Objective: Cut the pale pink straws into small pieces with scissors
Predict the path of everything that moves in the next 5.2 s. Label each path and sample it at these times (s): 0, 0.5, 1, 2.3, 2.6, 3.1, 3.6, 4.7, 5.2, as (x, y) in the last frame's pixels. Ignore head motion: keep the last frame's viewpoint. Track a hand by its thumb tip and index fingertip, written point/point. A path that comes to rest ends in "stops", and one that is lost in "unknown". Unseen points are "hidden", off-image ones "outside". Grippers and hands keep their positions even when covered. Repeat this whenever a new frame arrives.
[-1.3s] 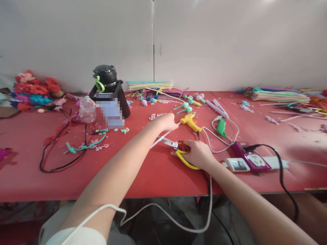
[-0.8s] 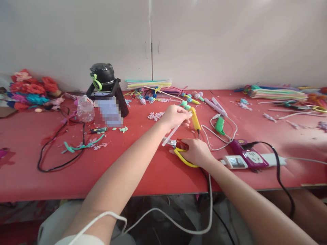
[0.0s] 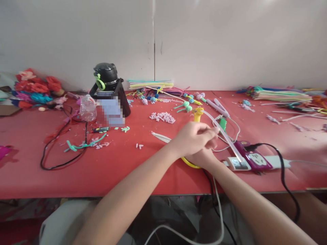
yellow-handled scissors: (180, 144) (181, 143) (190, 137) (177, 139) (174, 137) (177, 136) (176, 137) (178, 136) (172, 139)
small pale pink piece: hidden hidden hidden (148, 136) (160, 148) (163, 146) (164, 147) (164, 145) (161, 145)
left hand: (221, 127)/(215, 138) (143, 115)/(142, 124) (156, 120)/(156, 120) (149, 138)/(146, 137) (158, 149)/(153, 144) (163, 148)/(161, 148) (162, 148)/(162, 149) (163, 147)/(163, 148) (159, 146)/(159, 148)

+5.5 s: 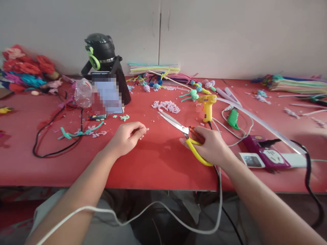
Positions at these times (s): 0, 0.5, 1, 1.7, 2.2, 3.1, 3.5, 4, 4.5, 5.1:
yellow-handled scissors: (188, 133) (182, 138) stops
right hand: (181, 141)/(201, 142) (176, 146)/(196, 145) (178, 145)/(196, 144) (175, 146)/(196, 145) stops

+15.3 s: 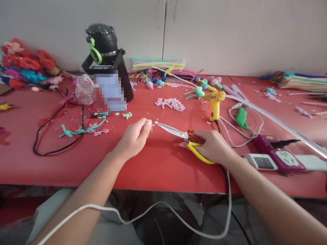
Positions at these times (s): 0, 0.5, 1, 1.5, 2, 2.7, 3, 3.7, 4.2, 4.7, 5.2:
yellow-handled scissors: (188, 137) (187, 137) (188, 137) (187, 137) (187, 137) (187, 137) (188, 135) (183, 135) (183, 134) (182, 134) (186, 120)
small pale pink piece: (153, 125) (154, 124) (154, 125) (154, 125) (153, 125) (154, 126) (145, 129) (145, 135) (145, 135) (145, 135) hidden
small pale pink piece: hidden hidden hidden hidden hidden hidden hidden hidden hidden (153, 101) (155, 122)
left hand: (151, 122)/(148, 134) (151, 122)/(147, 134) (150, 122)/(147, 134) (151, 122)/(147, 134) (149, 121)/(146, 134) (151, 122)/(148, 135) (145, 125)/(139, 137) (149, 107)/(151, 106) (153, 102)/(153, 102) (153, 101)/(151, 102) (152, 118)/(150, 123)
right hand: (180, 144)/(203, 145) (179, 145)/(202, 145) (181, 145)/(203, 145) (180, 146)/(202, 145) (180, 145)/(203, 145) (180, 145)/(203, 144) (180, 144)/(202, 144) (183, 142)/(195, 144) (183, 141)/(195, 143) (181, 141)/(196, 142) (174, 135)/(187, 138)

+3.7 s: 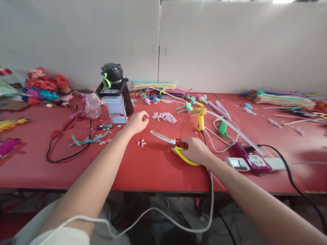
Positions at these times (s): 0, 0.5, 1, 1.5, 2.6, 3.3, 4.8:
yellow-handled scissors: (175, 143) (175, 142) (175, 142) (176, 130) (180, 131) (181, 131) hidden
small pale pink piece: hidden hidden (151, 114) (152, 132) (164, 145) (165, 145) (166, 147)
left hand: (148, 120)/(149, 119) (151, 115)/(151, 115) (151, 115)/(149, 116) (149, 129)/(148, 133) (164, 142)/(161, 147) (163, 144)/(162, 146) (163, 147)/(163, 150)
right hand: (175, 149)/(185, 150) (176, 148)/(186, 149) (174, 148)/(186, 149) (167, 142)/(178, 145) stops

